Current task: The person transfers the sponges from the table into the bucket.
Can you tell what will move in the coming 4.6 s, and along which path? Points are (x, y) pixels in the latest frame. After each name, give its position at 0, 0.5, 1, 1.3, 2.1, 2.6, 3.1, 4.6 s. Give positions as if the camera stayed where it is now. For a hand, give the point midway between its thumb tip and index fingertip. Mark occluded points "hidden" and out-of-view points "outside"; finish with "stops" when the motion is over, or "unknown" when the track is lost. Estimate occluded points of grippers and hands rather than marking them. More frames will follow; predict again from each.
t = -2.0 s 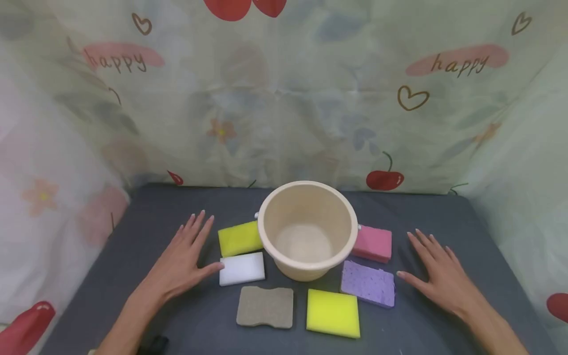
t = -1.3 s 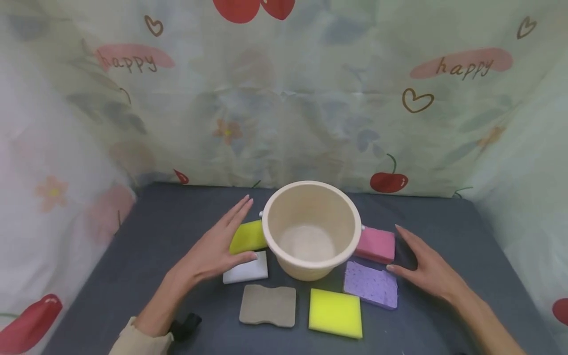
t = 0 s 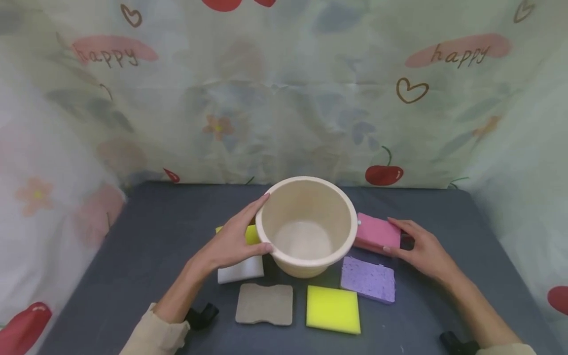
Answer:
pink sponge: (377, 234) (385, 227) (392, 220) (394, 216) (389, 200) (368, 196) (345, 200) (308, 208)
right hand: (382, 231) (391, 225) (399, 219) (402, 215) (396, 201) (376, 198) (350, 200) (313, 206)

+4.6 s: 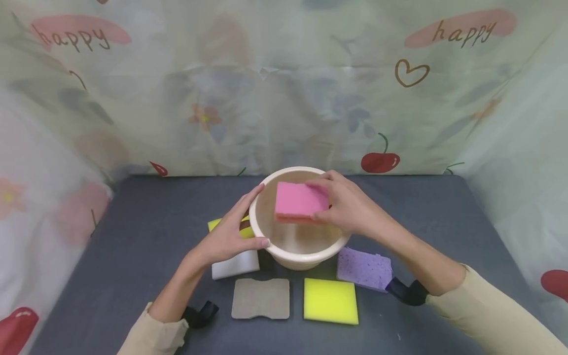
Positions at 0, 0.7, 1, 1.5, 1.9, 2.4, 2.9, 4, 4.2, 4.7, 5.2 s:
pink sponge: (303, 202) (297, 208) (296, 209) (296, 214) (303, 230) stops
right hand: (307, 200) (304, 202) (302, 203) (303, 206) (299, 209) (297, 208) (304, 203) (355, 210) (366, 215) (374, 237) (371, 247)

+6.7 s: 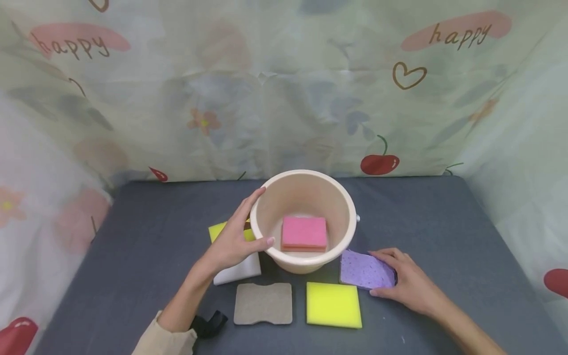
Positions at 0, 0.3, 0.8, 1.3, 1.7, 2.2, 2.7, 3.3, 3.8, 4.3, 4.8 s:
purple sponge: (367, 270) (371, 266) (381, 257) (396, 241) (404, 229) (405, 218) (393, 211) (374, 207) (354, 207) (335, 205) (317, 208)
right hand: (365, 269) (370, 263) (379, 254) (395, 240) (403, 231) (404, 219) (393, 214) (373, 210) (355, 208) (337, 206) (319, 208)

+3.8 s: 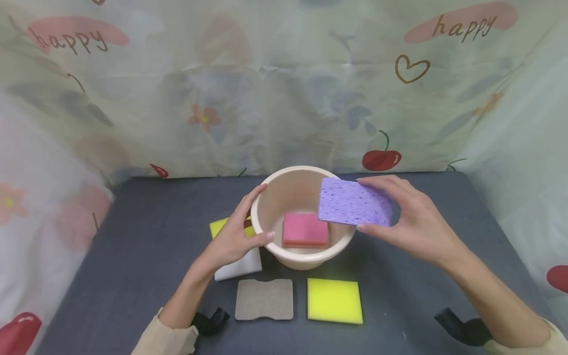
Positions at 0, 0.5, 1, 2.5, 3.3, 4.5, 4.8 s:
purple sponge: (356, 203) (337, 201) (318, 204) (299, 228) (304, 245) stops
right hand: (356, 204) (338, 202) (320, 205) (304, 227) (301, 229) (317, 228) (328, 238)

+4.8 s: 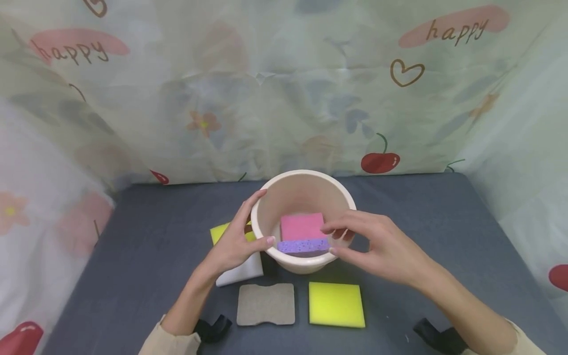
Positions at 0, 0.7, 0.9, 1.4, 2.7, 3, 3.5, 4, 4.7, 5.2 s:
bright yellow sponge: (336, 305) (336, 305) (336, 305) (336, 305) (336, 305) (337, 304) (336, 305) (335, 312) (335, 317) (338, 297)
right hand: (326, 241) (349, 260) (351, 262) (354, 276) (339, 295) (334, 300) (330, 300) (330, 308) (331, 312) (333, 292)

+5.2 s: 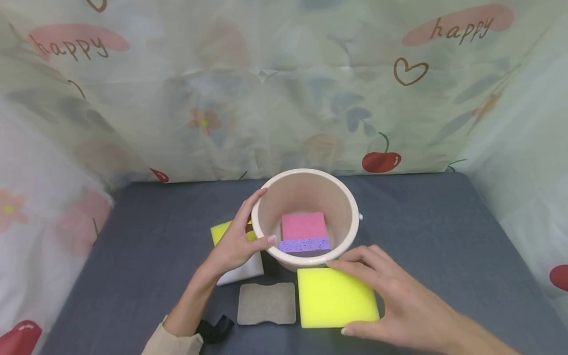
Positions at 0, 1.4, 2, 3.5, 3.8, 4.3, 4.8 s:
bright yellow sponge: (337, 298) (327, 238) (322, 219) (309, 201) (306, 203) (303, 207) (303, 214)
right hand: (333, 292) (326, 237) (321, 217) (309, 200) (306, 202) (304, 206) (303, 207)

